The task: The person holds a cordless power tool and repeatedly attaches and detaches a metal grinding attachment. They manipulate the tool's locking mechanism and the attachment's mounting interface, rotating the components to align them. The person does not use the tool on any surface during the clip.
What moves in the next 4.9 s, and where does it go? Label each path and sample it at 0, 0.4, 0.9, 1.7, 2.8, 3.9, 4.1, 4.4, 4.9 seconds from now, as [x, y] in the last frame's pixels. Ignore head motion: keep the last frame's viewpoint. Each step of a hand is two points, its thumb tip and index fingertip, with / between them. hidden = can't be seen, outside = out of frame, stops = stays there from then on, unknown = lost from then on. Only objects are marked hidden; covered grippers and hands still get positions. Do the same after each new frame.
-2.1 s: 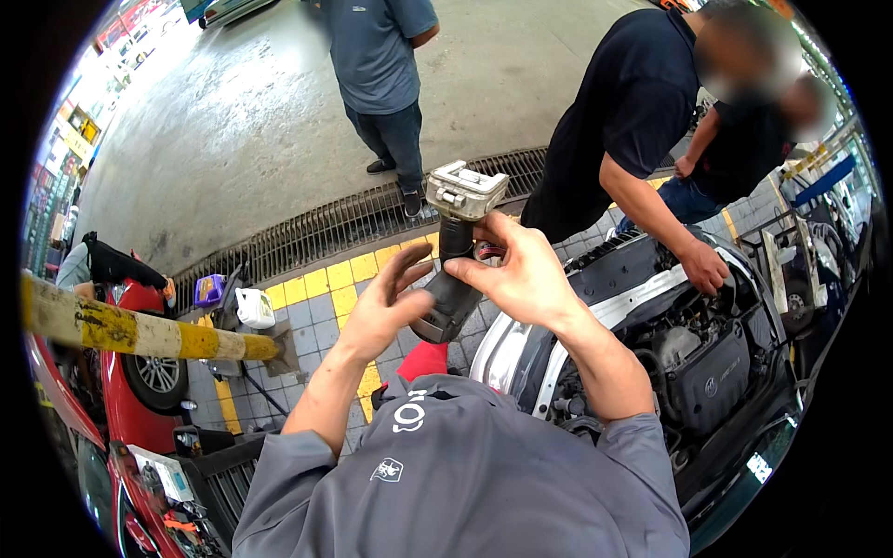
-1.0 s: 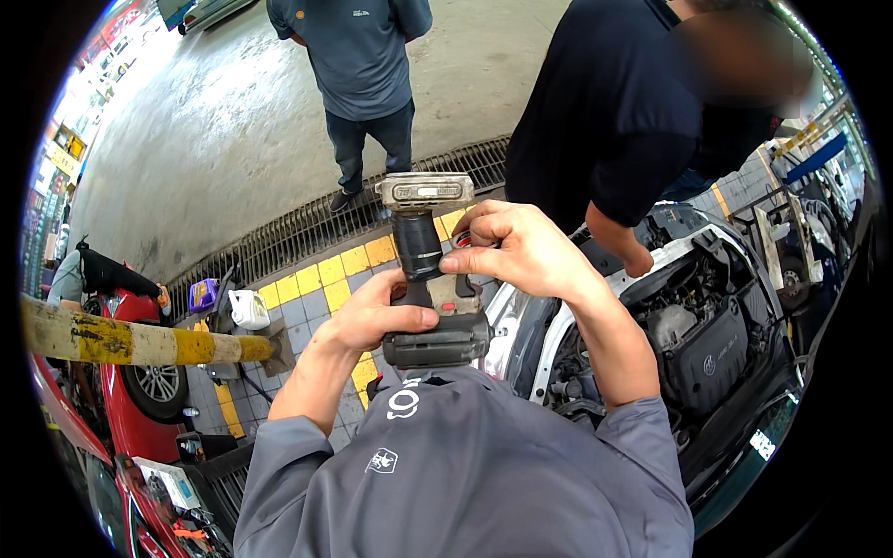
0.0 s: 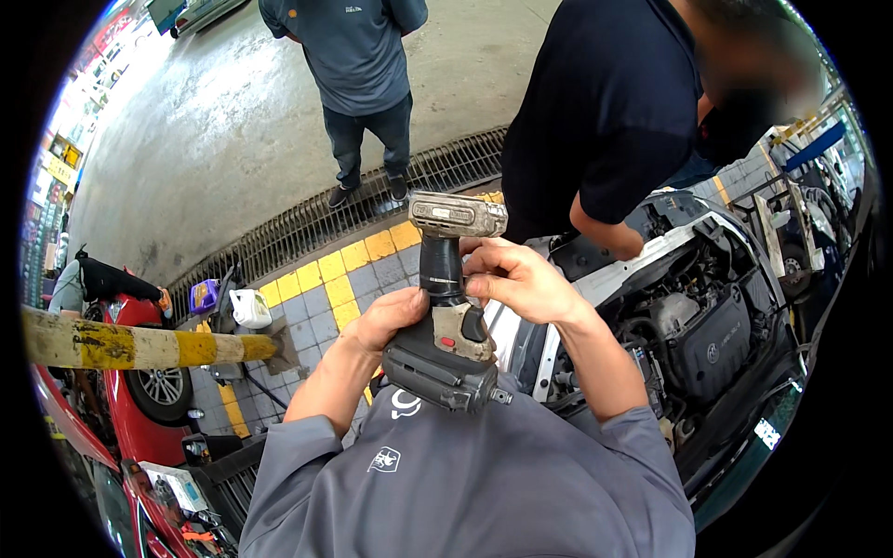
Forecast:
cordless impact wrench: [445, 296] [443, 294] [455, 295] [460, 296] [446, 294] [425, 288] [423, 285] [421, 289] [428, 296]
roll of black electrical tape: [440, 274] [433, 281] [426, 288] [417, 279] [428, 290] [424, 304] [426, 302] [440, 295] [459, 292]
left hand: [423, 295]/[472, 300] [434, 284]/[455, 304] [408, 289]/[453, 311] [427, 275]/[431, 268] [448, 335]/[420, 272] [437, 326]/[426, 297] [432, 326]/[421, 286] [428, 315]/[410, 282] [442, 316]/[430, 289]
right hand: [470, 289]/[464, 279] [454, 261]/[448, 270] [449, 282]/[446, 279] [462, 283]/[442, 269] [453, 281]/[439, 267] [427, 319]/[430, 283] [421, 331]/[431, 304] [429, 313]/[446, 299] [447, 303]/[465, 296]

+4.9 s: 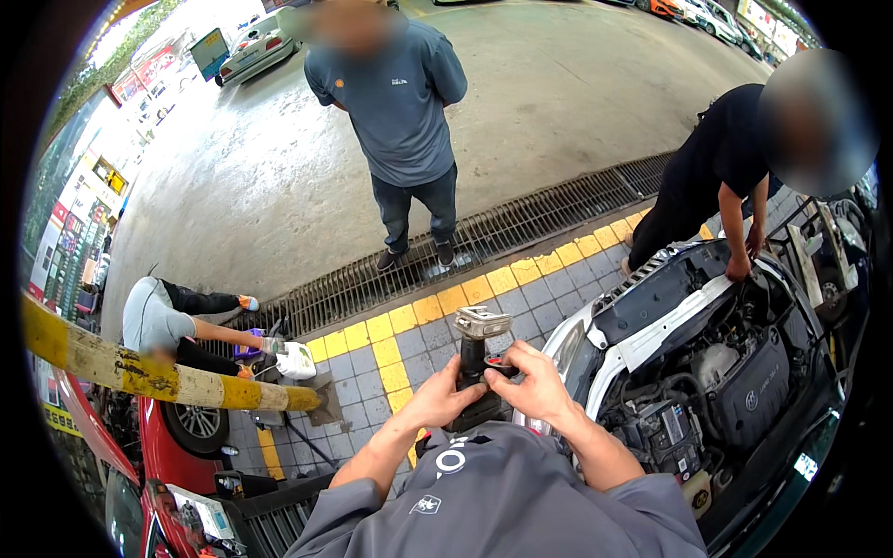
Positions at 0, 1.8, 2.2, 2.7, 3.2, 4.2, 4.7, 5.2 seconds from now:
cordless impact wrench: [472, 368] [506, 346] [518, 322] [511, 322] [506, 323] [497, 349] [488, 353] [465, 353]
roll of black electrical tape: [500, 365] hidden hidden hidden hidden hidden [518, 313] [504, 317]
left hand: [484, 387]/[474, 361] [503, 347]/[518, 353] [476, 340]/[491, 309] [527, 349]/[498, 306] [518, 347]/[495, 307] [483, 327]/[494, 307] [467, 315]/[501, 318] [451, 316]/[487, 321]
right hand: [489, 376]/[506, 369] [525, 338]/[506, 312] [533, 313]/[533, 286] [507, 327]/[504, 313] [502, 335]/[499, 315] [504, 328]/[506, 320] [513, 331]/[521, 322] [504, 341]/[501, 332]

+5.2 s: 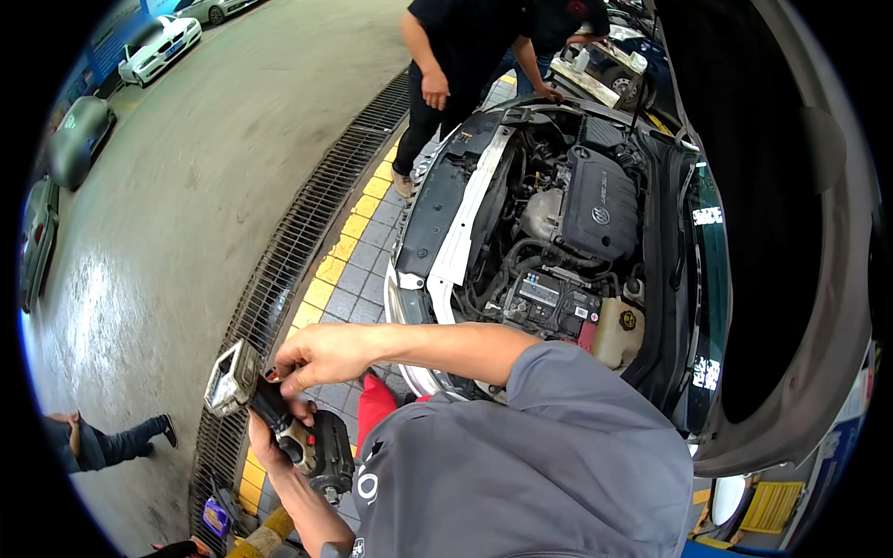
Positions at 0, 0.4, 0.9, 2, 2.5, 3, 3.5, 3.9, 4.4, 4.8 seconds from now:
cordless impact wrench: [283, 423] [292, 423] [294, 401] [348, 368] [348, 372] [343, 367] [333, 370] [333, 396] stops
roll of black electrical tape: [275, 374] hidden hidden [307, 363] [301, 369] [307, 391] [337, 380] [345, 378] [349, 377] [345, 387]
left hand: [245, 406]/[275, 381] [260, 403]/[293, 392] [262, 386]/[296, 377] [321, 373]/[298, 346] [313, 370]/[294, 358] [326, 389]/[294, 388] [349, 403]/[308, 392] [341, 415]/[311, 395] [317, 392]/[340, 385] [317, 394]/[332, 382]
right hand: [290, 395]/[287, 385] [303, 396]/[299, 382] [300, 375]/[299, 363] [349, 363]/[330, 359] [348, 362]/[328, 362] [338, 371]/[328, 364] [338, 393]/[324, 374] [333, 392]/[322, 372] [336, 398]/[327, 369] [337, 411]/[330, 377]

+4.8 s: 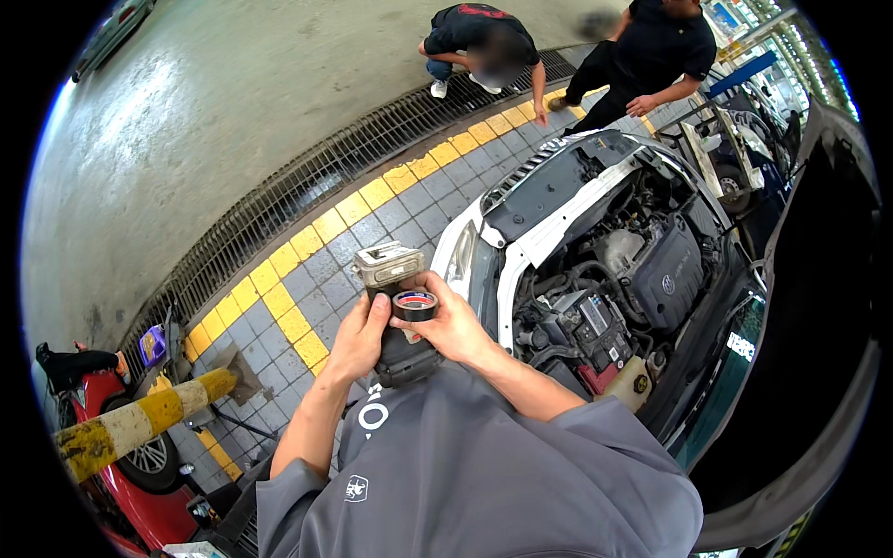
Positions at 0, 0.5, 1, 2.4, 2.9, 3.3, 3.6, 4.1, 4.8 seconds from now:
cordless impact wrench: [389, 310] [380, 303] [343, 249] [423, 15] [397, 1] outside outside outside [325, 2]
roll of black electrical tape: [414, 304] [400, 305] [368, 233] hidden hidden hidden hidden hidden hidden
left hand: [381, 295]/[395, 290] [373, 300]/[377, 286] [335, 247]/[341, 228] [424, 13]/[427, 18] [393, 2]/[402, 5] [384, 0]/[393, 4] outside outside outside/[343, 3]
right hand: [393, 325]/[402, 286] [379, 326]/[399, 312] [346, 236]/[353, 225] [428, 15]/[435, 14] [401, 2]/[406, 1] outside outside outside/[403, 4] outside

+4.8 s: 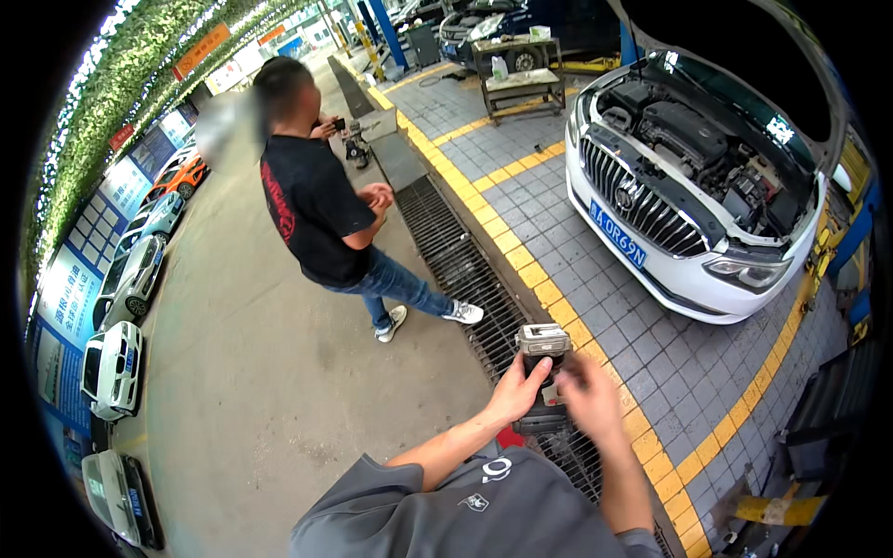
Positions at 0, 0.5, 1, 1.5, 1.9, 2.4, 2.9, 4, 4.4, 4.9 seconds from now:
cordless impact wrench: [547, 374] [535, 402] [540, 416] [524, 415] [522, 422] [519, 422] [510, 421] [508, 437] [502, 427] [511, 428]
roll of black electrical tape: hidden hidden [522, 387] [503, 385] [482, 392] [483, 412] [490, 420] [524, 434] [517, 430] [536, 425]
left hand: [547, 359]/[543, 348] [545, 390]/[535, 370] [521, 404]/[525, 378] [509, 399]/[519, 377] [488, 401]/[483, 400] [484, 429]/[479, 420] [493, 435]/[497, 409] [505, 415]/[521, 413] [498, 412]/[529, 415] [516, 407]/[535, 423]
right hand: [570, 372]/[580, 349] [534, 419]/[553, 386] [532, 415]/[547, 384] [526, 413]/[518, 397] [520, 421]/[525, 393] [504, 428]/[529, 398] [499, 431]/[527, 405] [500, 431]/[520, 412] [496, 432]/[519, 411] [512, 428]/[542, 411]

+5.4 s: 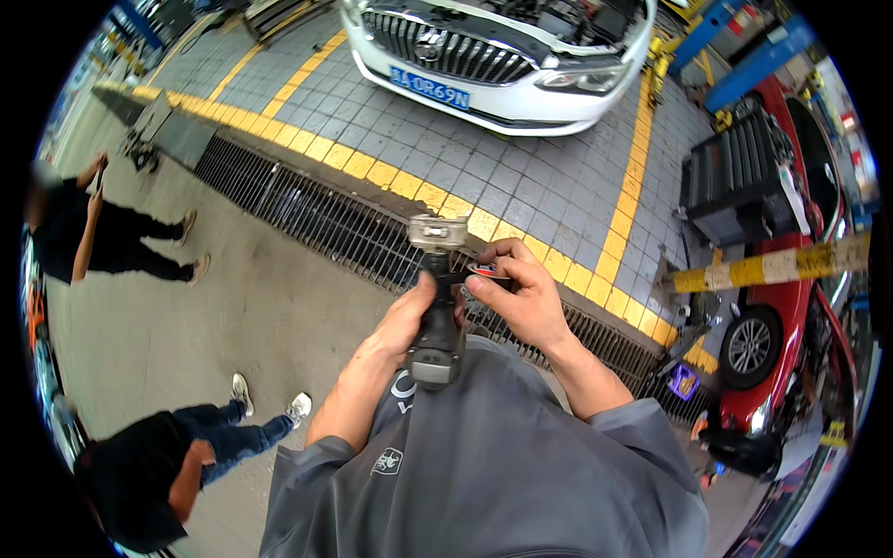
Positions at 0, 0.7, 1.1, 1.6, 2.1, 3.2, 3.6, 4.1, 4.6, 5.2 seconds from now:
cordless impact wrench: [440, 301] [490, 275] [511, 294] [476, 269] [507, 291] [556, 284] [515, 276] [521, 276] [516, 293] [511, 345]
roll of black electrical tape: [487, 273] hidden hidden hidden [521, 239] [571, 287] [563, 273] [573, 283] [577, 285] hidden
left hand: [422, 267]/[460, 293] [486, 220]/[511, 289] [511, 239]/[526, 308] [478, 219]/[496, 263] [514, 254]/[513, 252] [543, 300]/[528, 274] [521, 295]/[504, 265] [529, 293]/[515, 262] [523, 310]/[526, 280] [504, 334]/[524, 348]
right hand: [471, 283]/[486, 291] [523, 248]/[514, 241] [534, 259]/[521, 242] [534, 257]/[529, 252] [546, 255]/[532, 247] [555, 286]/[562, 289] [555, 284]/[568, 293] [556, 278]/[565, 273] [560, 277]/[555, 262] [552, 329]/[536, 319]

